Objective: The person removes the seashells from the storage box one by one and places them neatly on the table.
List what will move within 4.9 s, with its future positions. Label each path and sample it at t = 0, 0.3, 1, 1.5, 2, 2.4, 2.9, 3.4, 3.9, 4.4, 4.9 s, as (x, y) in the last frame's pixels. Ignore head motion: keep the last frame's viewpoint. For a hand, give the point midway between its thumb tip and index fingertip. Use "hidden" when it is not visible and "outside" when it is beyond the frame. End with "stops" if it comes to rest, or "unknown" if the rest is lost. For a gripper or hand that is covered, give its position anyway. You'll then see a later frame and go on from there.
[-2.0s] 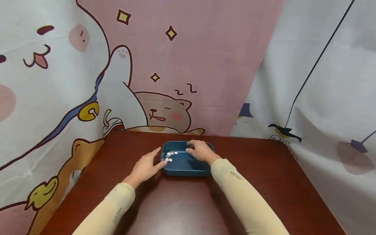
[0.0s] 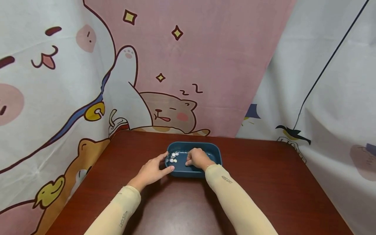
small purple-white seashell: hidden hidden (190, 161) (189, 160) (189, 161) (188, 162) (187, 163) (190, 160) (233, 169) (226, 173) (226, 176)
right hand: (191, 164) (192, 163) (194, 161) (192, 162) (192, 162) (189, 161) (189, 163) (195, 160) (237, 169) (230, 175) (229, 175)

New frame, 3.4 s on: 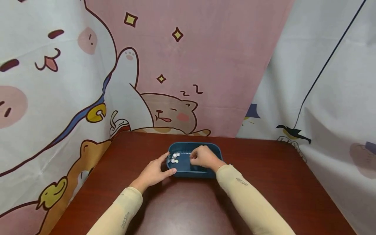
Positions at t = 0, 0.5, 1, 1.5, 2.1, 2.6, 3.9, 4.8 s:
small purple-white seashell: (191, 160) (234, 169) (227, 173) stops
right hand: (196, 160) (238, 169) (231, 175) (230, 175) (232, 167) (219, 140) (179, 162) (185, 165)

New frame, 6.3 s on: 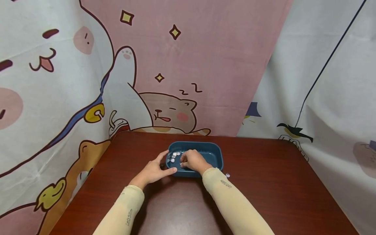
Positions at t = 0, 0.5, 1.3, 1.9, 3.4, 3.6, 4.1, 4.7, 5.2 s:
small cream seashell: (182, 164) (181, 164) (226, 149) (233, 175) stops
right hand: (184, 165) (184, 165) (229, 152) (237, 176) (215, 144) (186, 154) (175, 164) (182, 161) (186, 159)

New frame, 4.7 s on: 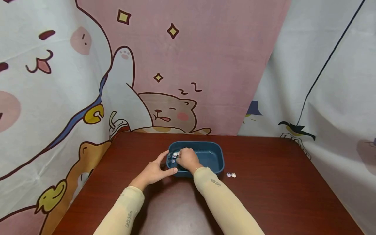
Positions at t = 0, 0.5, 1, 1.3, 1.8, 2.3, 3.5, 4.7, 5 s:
small white seashell: hidden hidden (181, 162) (183, 161) (182, 161) (183, 162) (245, 173) (239, 175) (238, 176)
right hand: (182, 161) (186, 159) (185, 161) (185, 162) (185, 163) (185, 163) (250, 173) (243, 177) (242, 177)

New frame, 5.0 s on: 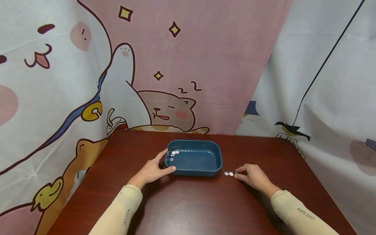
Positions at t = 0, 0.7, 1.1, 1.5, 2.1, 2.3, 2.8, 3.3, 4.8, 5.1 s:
small lavender seashell: (172, 159) (172, 159) (172, 159) (172, 159) (172, 161) (177, 160) (185, 160) (195, 152) (242, 176) (242, 176)
right hand: (239, 176) (240, 169) (204, 149) (177, 160) (175, 161) (181, 160) (188, 160) (199, 153) (244, 177) (244, 177)

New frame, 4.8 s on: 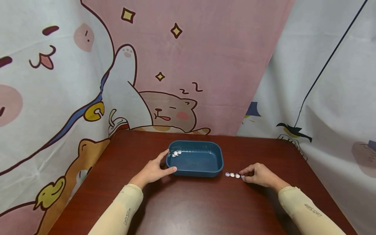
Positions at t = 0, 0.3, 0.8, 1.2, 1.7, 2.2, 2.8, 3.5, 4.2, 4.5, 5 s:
right hand: (245, 178) (245, 178) (245, 178) (244, 178) (241, 149) (182, 152) (180, 156) (185, 156) (183, 159) stops

